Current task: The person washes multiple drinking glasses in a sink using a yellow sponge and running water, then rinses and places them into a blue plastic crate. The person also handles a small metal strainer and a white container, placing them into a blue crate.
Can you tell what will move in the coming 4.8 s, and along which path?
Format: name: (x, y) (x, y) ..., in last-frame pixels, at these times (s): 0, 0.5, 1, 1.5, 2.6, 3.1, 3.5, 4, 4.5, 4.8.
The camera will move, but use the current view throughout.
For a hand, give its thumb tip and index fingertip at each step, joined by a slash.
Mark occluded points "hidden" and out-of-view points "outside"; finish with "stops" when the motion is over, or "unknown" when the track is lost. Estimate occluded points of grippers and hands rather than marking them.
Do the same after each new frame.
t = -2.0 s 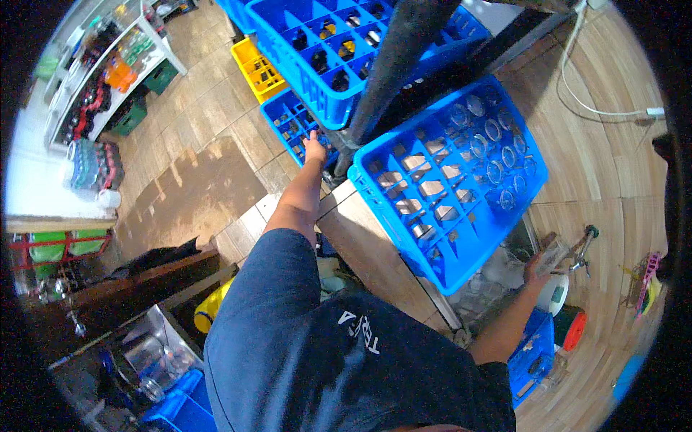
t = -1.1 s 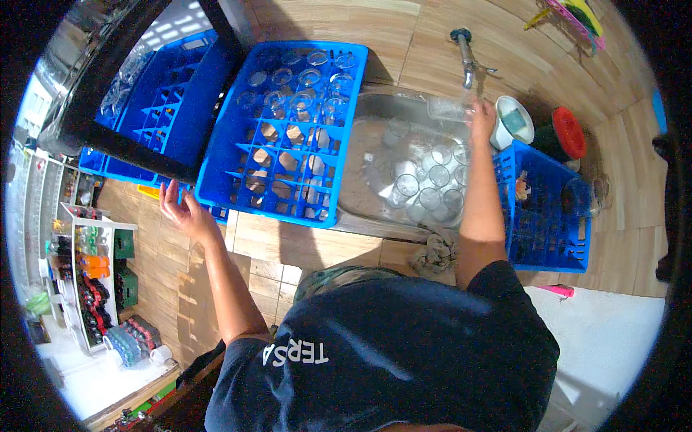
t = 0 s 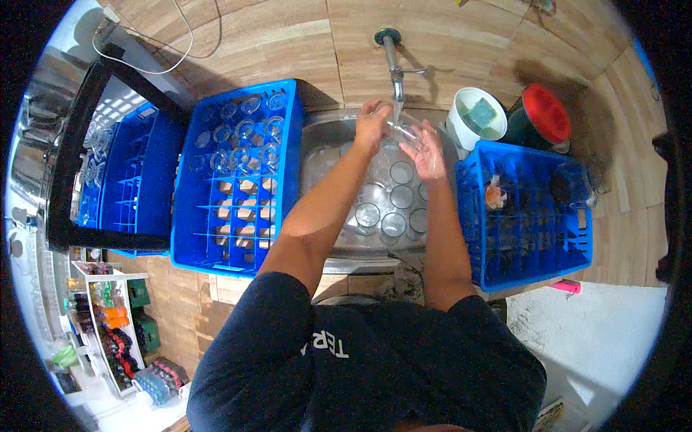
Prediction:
clear drinking glass: (400, 126) (387, 135) (390, 129) (394, 127) (178, 244) (198, 255) (210, 230) hidden hidden hidden
clear drinking glass: (401, 173) (401, 173) (399, 172) (400, 166) (394, 128) (417, 124) (431, 109) (419, 129) (412, 120) (403, 117)
left hand: (391, 109)/(388, 104) (372, 140)/(373, 141) (371, 128)/(386, 133) (393, 117)/(371, 101) (159, 276)/(180, 254) (191, 248)/(195, 257) (213, 219)/(202, 219) (217, 226)/(210, 217) (177, 288)/(167, 282) (165, 244)/(158, 236)
right hand: (426, 131)/(420, 121) (400, 115)/(401, 109) (386, 176)/(403, 154) (393, 162)/(400, 141) (414, 104)/(417, 99) (426, 93)/(441, 85) (451, 99)/(451, 96) (427, 107)/(444, 86) (438, 111)/(439, 105) (421, 115)/(405, 116)

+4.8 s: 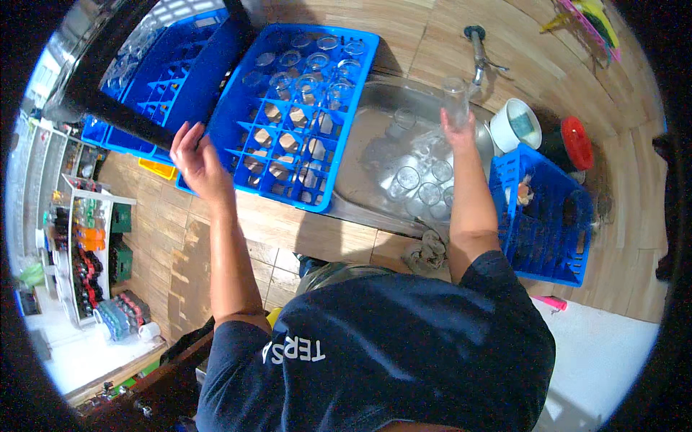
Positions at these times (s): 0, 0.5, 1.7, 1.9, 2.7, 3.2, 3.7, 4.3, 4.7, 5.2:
clear drinking glass: (456, 104) (460, 103) (332, 85) (221, 128) (224, 185) hidden hidden hidden hidden hidden
clear drinking glass: (465, 153) (465, 153) (450, 126) (446, 103) (471, 112) (453, 121) (455, 95) (460, 117) (470, 115) (440, 113)
left hand: (206, 141)/(201, 128) (423, 80)/(433, 66) (288, 85)/(301, 86) (187, 157)/(211, 144) (233, 184)/(215, 182) (198, 182)/(189, 179) (255, 126)/(250, 113) (433, 100)/(426, 99) (470, 98)/(461, 90) (417, 105)/(411, 109)
right hand: (471, 108)/(456, 104) (442, 106)/(469, 84) (446, 127)/(459, 110) (472, 100)/(478, 93) (481, 101)/(498, 89) (467, 107)/(480, 95) (482, 105)/(471, 101) (443, 109)/(460, 97) (479, 130)/(474, 123) (462, 106)/(456, 100)

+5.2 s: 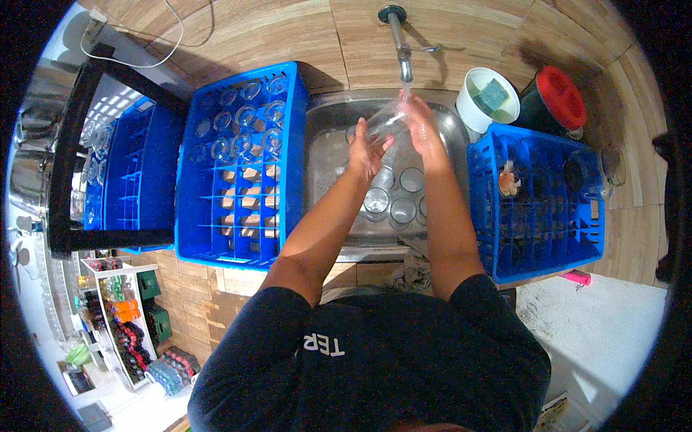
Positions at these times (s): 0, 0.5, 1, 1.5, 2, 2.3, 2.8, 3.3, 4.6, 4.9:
clear drinking glass: (386, 122) (401, 114) (393, 108) (285, 170) (178, 234) (186, 256) (217, 224) hidden hidden hidden
clear drinking glass: (355, 136) (355, 136) (392, 148) (392, 107) (387, 108) (420, 103) (436, 101) (432, 90) (388, 113) (395, 112)
left hand: (364, 119)/(363, 121) (369, 108)/(382, 113) (400, 106)/(382, 75) (303, 173)/(275, 148) (158, 262)/(170, 238) (182, 272)/(191, 269) (226, 223)/(214, 218) (184, 254)/(176, 252) (374, 121)/(375, 104) (379, 118)/(378, 102)
right hand: (414, 102)/(407, 95) (357, 146)/(365, 133) (383, 122)/(389, 97) (425, 89)/(428, 84) (415, 86)/(416, 83) (432, 75)/(445, 75) (438, 71)/(461, 56) (455, 82)/(459, 75) (392, 116)/(403, 94) (397, 107)/(409, 87)

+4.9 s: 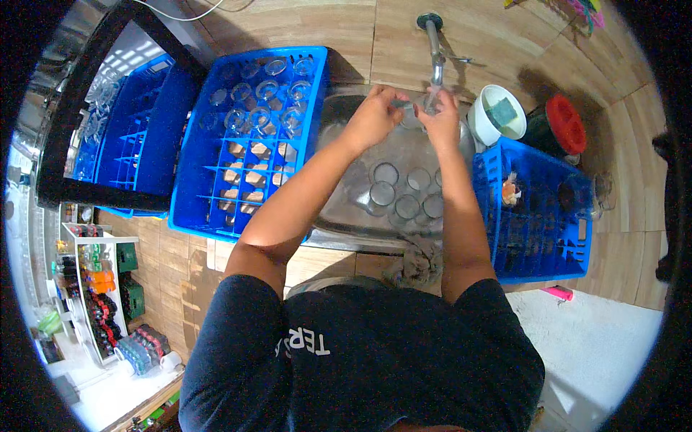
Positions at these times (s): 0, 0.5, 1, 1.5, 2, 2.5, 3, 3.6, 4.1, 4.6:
clear drinking glass: (419, 110) (422, 100) (330, 112) (172, 240) (188, 225) hidden hidden hidden hidden hidden
clear drinking glass: (441, 177) (441, 177) (420, 169) (407, 122) (442, 79) (434, 120) (411, 126) (415, 97) (423, 127) (424, 111)
left hand: (402, 113)/(403, 99) (417, 113)/(416, 79) (296, 105)/(287, 93) (159, 265)/(169, 251) (194, 222)/(182, 224) (201, 217)/(187, 218) (170, 207)/(155, 200) (340, 80)/(334, 65) (394, 116)/(408, 135) (404, 109)/(419, 117)
right hand: (416, 107)/(430, 91) (450, 93)/(430, 95) (405, 188)/(424, 152) (431, 118)/(458, 100) (449, 80)/(466, 81) (457, 87)/(463, 90) (426, 106)/(449, 86) (432, 95)/(415, 97) (406, 116)/(431, 90) (422, 173)/(448, 156)

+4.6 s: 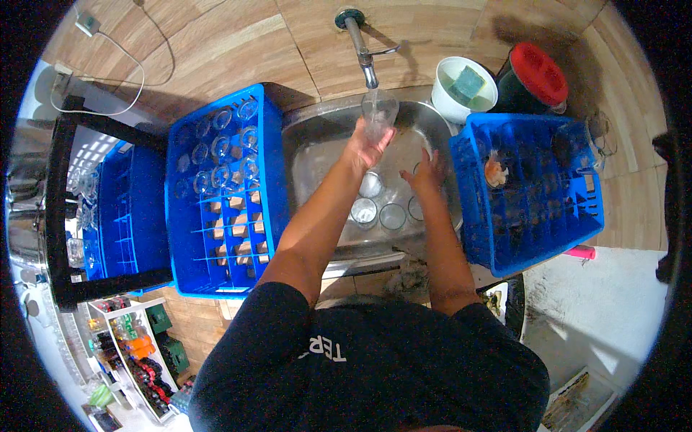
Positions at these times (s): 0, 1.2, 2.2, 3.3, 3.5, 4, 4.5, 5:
clear drinking glass: (377, 116) (351, 121) (188, 253) (204, 241) hidden hidden hidden hidden
clear drinking glass: (421, 173) (382, 126) (395, 123) (437, 82) (432, 93) (390, 112) (372, 112) (371, 105)
left hand: (364, 114)/(382, 117) (365, 126)/(331, 90) (160, 272)/(173, 251) (205, 238)/(200, 233) (213, 239)/(206, 236) (187, 300)/(180, 297) (238, 237)/(229, 227) (296, 142)/(289, 127)
right hand: (403, 174)/(425, 147) (367, 140)/(381, 114) (387, 99)/(393, 81) (436, 49)/(442, 48) (433, 69)/(445, 57) (392, 87)/(400, 76) (389, 91)/(401, 73) (385, 91)/(368, 98)

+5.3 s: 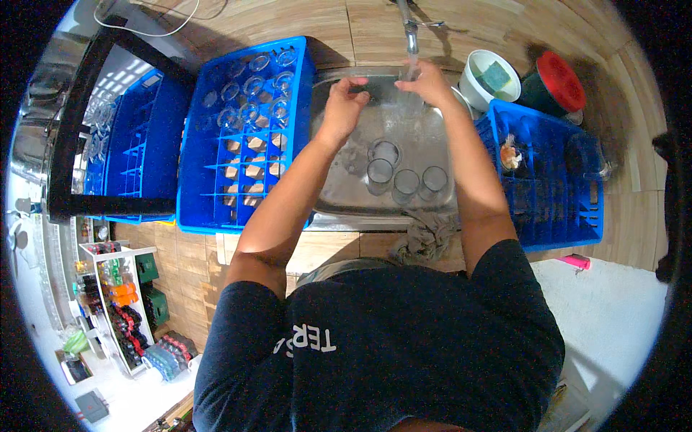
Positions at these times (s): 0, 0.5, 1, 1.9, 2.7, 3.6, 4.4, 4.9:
clear drinking glass: (410, 86) (395, 82) (279, 111) (195, 224) (209, 205) hidden hidden hidden
clear drinking glass: (379, 174) (379, 174) (377, 164) hidden hidden (384, 88) (418, 88) (399, 100)
left hand: (367, 97)/(364, 84) (393, 96)/(387, 58) (236, 125)/(242, 119) (191, 227)/(194, 233) (215, 204)/(209, 197) (265, 146)/(261, 132) (410, 65)/(407, 64) (374, 97)/(376, 103)
right hand: (399, 82)/(407, 61) (418, 63)/(398, 68) (379, 175)/(371, 145) (444, 118)/(469, 103) (430, 104)/(446, 97) (411, 70)/(406, 78) (434, 97)/(437, 91) (402, 96)/(420, 78)

